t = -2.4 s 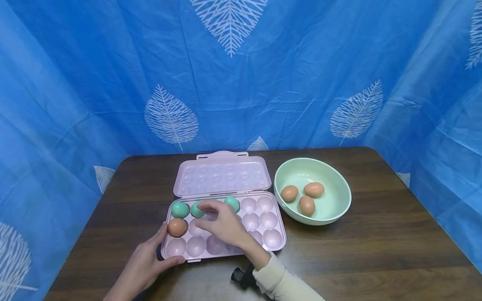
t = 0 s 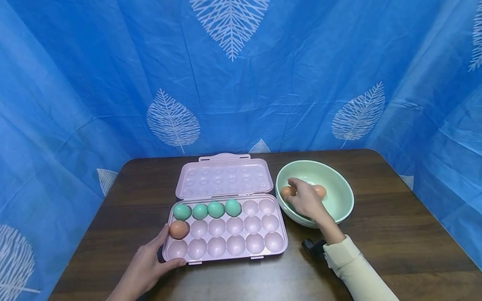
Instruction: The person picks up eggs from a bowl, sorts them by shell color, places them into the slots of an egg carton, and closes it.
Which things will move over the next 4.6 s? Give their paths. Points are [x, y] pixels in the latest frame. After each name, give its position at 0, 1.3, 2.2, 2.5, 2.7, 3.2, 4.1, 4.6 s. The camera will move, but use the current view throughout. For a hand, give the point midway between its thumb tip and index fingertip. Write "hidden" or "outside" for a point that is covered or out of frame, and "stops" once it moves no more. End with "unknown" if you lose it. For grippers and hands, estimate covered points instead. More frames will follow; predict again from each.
brown egg: [288, 193] [288, 187] [252, 193] [228, 196] [211, 205] [195, 227] stops
right hand: [290, 188] [292, 182] [256, 187] [228, 192] [209, 201] [192, 224] [194, 225] [199, 222]

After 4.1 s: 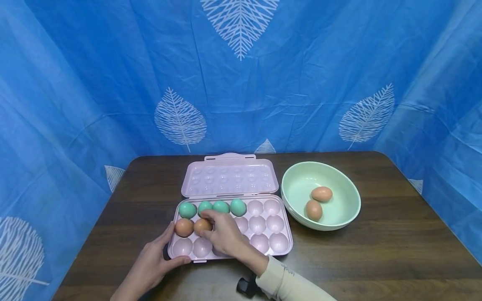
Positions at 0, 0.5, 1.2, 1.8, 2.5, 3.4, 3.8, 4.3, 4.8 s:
brown egg: [322, 194] [322, 194] [322, 194] [322, 194] hidden [313, 190] [311, 188] [310, 186] [309, 176]
right hand: [200, 224] [204, 220] [250, 201] [291, 188] [314, 191] [319, 189] [313, 188] [314, 184] [312, 176]

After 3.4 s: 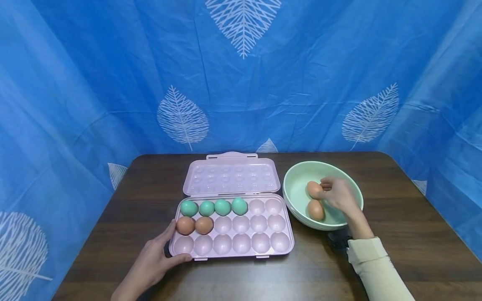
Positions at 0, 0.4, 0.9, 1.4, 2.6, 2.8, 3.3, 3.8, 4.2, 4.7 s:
brown egg: [315, 190] [313, 188] [312, 186] [312, 175] [246, 203] [236, 209] [220, 219] [219, 222] stops
right hand: [321, 189] [315, 188] [316, 184] [314, 176] [248, 206] [237, 212] [220, 220] [218, 223] stops

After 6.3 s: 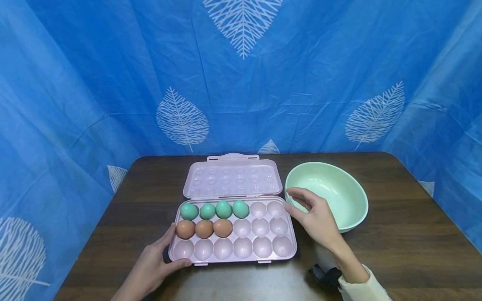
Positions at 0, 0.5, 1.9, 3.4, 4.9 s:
brown egg: hidden hidden [309, 205] [297, 188] [241, 226]
right hand: [287, 199] [306, 202] [310, 201] [298, 188] [239, 229]

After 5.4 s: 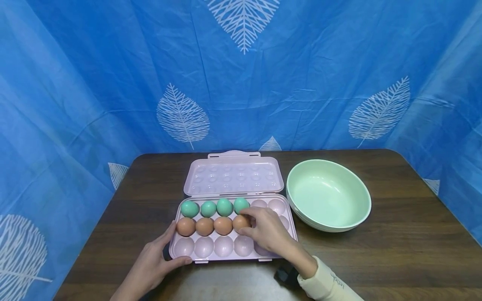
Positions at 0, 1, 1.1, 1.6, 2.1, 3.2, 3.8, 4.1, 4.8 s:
pink egg carton lid: [234, 175] [234, 175] [234, 175] [234, 175] [233, 175] [231, 167] [226, 175] [225, 180] [225, 209]
right hand: [239, 225] [260, 166] [263, 157] [265, 153] [264, 157] [273, 146] [275, 161] [279, 172] [280, 217]

